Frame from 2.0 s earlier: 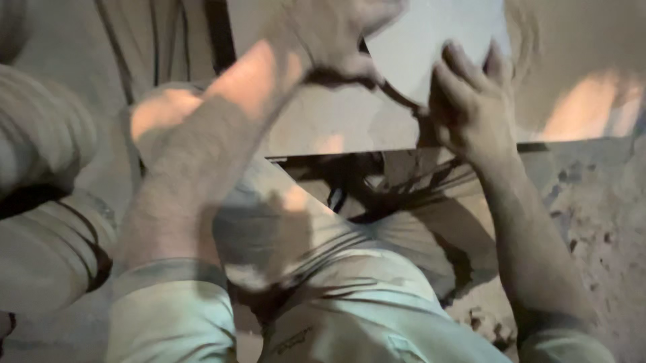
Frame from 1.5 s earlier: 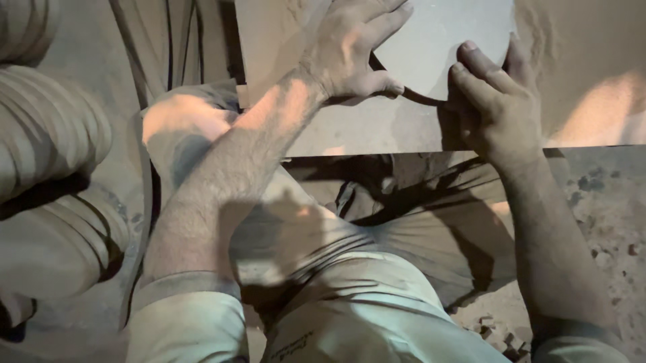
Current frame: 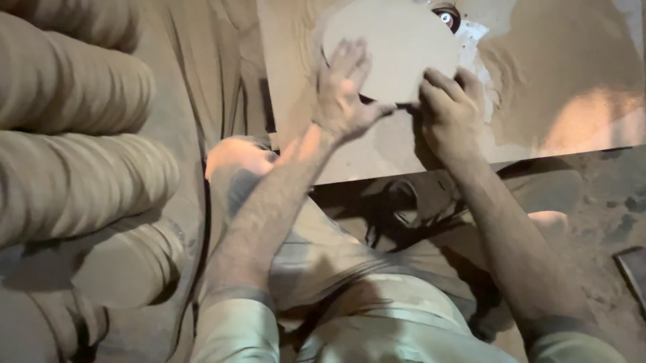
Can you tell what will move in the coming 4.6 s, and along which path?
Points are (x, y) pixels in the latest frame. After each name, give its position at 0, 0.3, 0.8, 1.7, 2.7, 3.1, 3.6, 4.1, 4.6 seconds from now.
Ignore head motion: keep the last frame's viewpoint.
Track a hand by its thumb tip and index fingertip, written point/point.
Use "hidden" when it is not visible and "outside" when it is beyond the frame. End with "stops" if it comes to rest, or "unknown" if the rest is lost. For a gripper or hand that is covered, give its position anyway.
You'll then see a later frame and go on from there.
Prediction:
oval wooden board: (392, 50) (405, 57) (411, 55) (402, 32) (390, 51) (391, 66) (392, 67) (380, 73) (380, 74)
left hand: (390, 109)/(367, 54) (392, 117)/(380, 64) (389, 104)/(406, 34) (407, 79)/(386, 21) (397, 114)/(387, 47) (411, 105)/(383, 40) (423, 115)/(382, 58) (375, 147)/(386, 73) (398, 116)/(378, 55)
right hand: (420, 101)/(420, 84) (427, 103)/(429, 85) (431, 91)/(432, 75) (434, 82)/(433, 70) (433, 84)/(432, 57) (432, 86)/(423, 67) (435, 94)/(420, 78) (437, 86)/(421, 64) (421, 84)/(413, 67)

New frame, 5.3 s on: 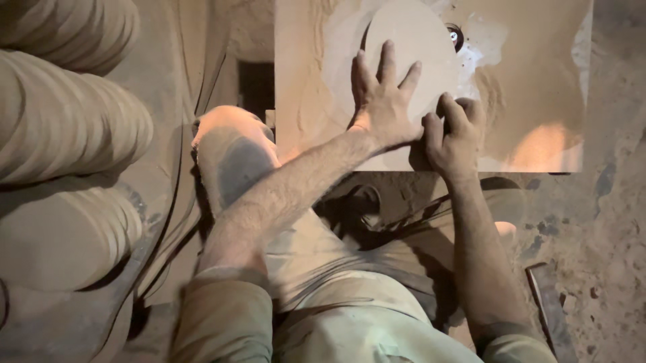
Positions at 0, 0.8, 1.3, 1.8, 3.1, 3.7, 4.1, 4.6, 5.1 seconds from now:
oval wooden board: (410, 66) (406, 54) (395, 32) (432, 24) (419, 36) (437, 29) (440, 26) (437, 35) (435, 28)
left hand: (425, 130)/(416, 67) (418, 113)/(401, 53) (384, 102)/(380, 71) (390, 70)/outside (416, 93)/(405, 20) (435, 86)/(410, 17) (458, 71)/(429, 7) (433, 78)/outside (423, 79)/(439, 0)
right hand: (431, 119)/(443, 98) (431, 102)/(438, 88) (414, 15)/(415, 17) (427, 1)/(427, 5) (416, 12)/(419, 3) outside outside outside/(449, 1) outside

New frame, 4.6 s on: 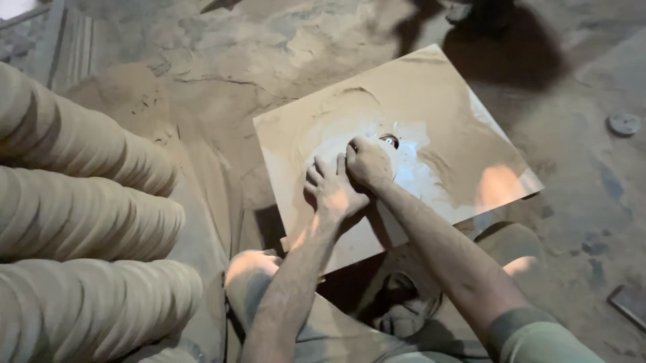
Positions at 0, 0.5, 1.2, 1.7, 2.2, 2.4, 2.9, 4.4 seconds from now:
oval wooden board: (353, 169) (347, 167) (345, 141) (345, 168) (340, 168) (342, 161) (345, 138) (340, 158)
left hand: (367, 196)/(339, 151) (357, 202)/(338, 154) (358, 174)/(333, 155) (354, 202)/(335, 187) (340, 213)/(325, 165) (354, 209)/(326, 172) (342, 182)/(326, 163) (337, 197)/(320, 143)
right hand: (348, 147)/(350, 147) (334, 147)/(335, 150) (329, 117)/(330, 119) (333, 143)/(334, 143) (326, 138)/(328, 139) (322, 132)/(324, 134) (322, 121)/(324, 123) (316, 144)/(319, 146)

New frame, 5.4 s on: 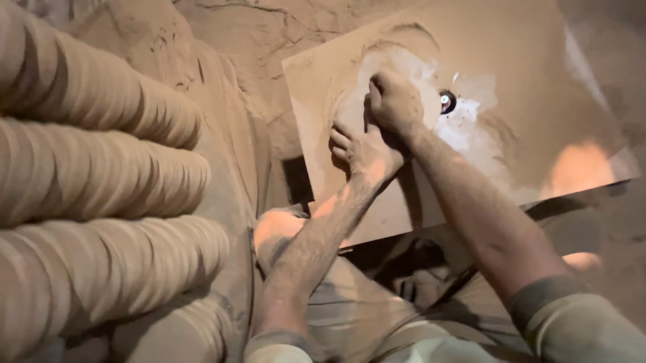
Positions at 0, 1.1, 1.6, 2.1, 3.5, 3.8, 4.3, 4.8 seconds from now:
oval wooden board: (389, 116) (380, 130) (374, 123) (378, 139) (370, 95) (371, 89) (375, 80) (369, 85)
left hand: (400, 149)/(364, 108) (398, 174)/(367, 135) (399, 160)/(366, 130) (390, 177)/(367, 154) (356, 130)/(340, 77) (340, 126)/(354, 59) (379, 112)/(339, 57) (394, 172)/(366, 121)
right hand: (370, 85)/(373, 83) (362, 99)/(362, 94) (364, 85)/(364, 81) (371, 104)/(372, 103) (352, 69)/(358, 74) (347, 63)/(347, 60) (337, 54)/(342, 53) (337, 53)/(339, 53)

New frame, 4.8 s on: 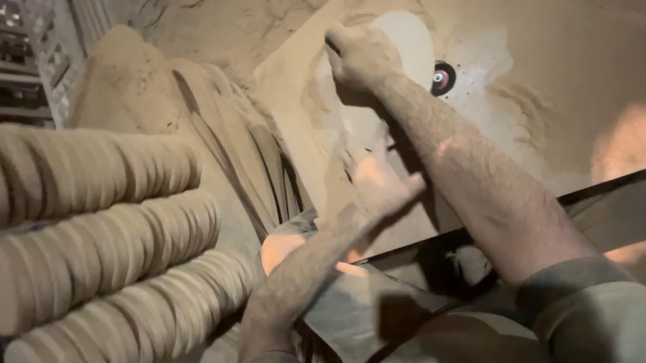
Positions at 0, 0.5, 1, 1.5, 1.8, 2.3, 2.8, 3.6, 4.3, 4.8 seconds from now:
oval wooden board: (378, 76) (381, 213) (420, 335) (417, 335) (409, 335) (439, 212) (454, 159) (430, 114) (416, 230) (386, 340)
left hand: (425, 177)/(382, 120) (406, 248)/(392, 217) (363, 359)/(361, 307) (363, 353)/(362, 313) (395, 357)/(368, 332) (396, 233)/(407, 187) (394, 187)/(409, 131) (401, 178)/(378, 127) (429, 290)/(386, 226) outside/(363, 336)
right hand: (331, 47)/(335, 46) (349, 159)/(348, 155) (511, 293)/(479, 276) (504, 303)/(476, 273) (447, 319)/(444, 257) (464, 231)/(485, 186) (428, 216)/(442, 180) (438, 170)/(423, 143) (467, 268)/(436, 234) (458, 294)/(453, 290)

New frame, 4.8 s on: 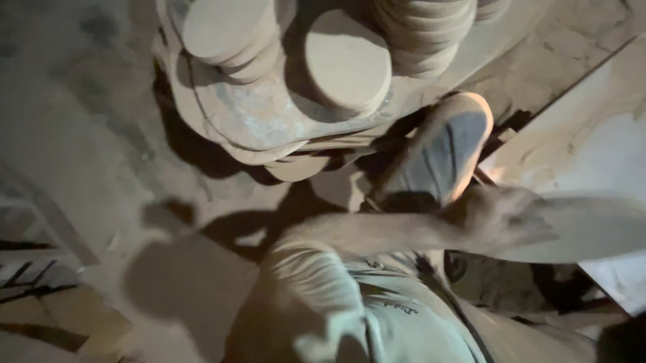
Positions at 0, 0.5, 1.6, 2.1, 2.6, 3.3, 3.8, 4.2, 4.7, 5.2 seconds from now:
oval wooden board: (580, 228) (357, 91) (358, 129) stops
oval wooden board: (224, 20) (224, 20) outside (584, 181) (603, 297) (591, 233) (621, 233) (643, 223) (631, 217) (618, 212)
left hand: (538, 235)/(520, 217) (319, 93)/(317, 89) (254, 55)/(238, 37) (493, 142)/(486, 143) (605, 248)/(626, 249) (604, 300)/(615, 245) (541, 240)/(611, 226) (564, 227)/(619, 215) (565, 220)/(620, 207) (560, 223)/(621, 203)
right hand: (568, 277)/(582, 270) (518, 283)/(535, 276) (501, 269)/(523, 264) (551, 286)/(595, 250) (626, 325)/(616, 293) (608, 288)/(582, 261) (587, 288)/(642, 276) (579, 262)/(624, 256) (581, 258)/(613, 252) (577, 254)/(616, 245)

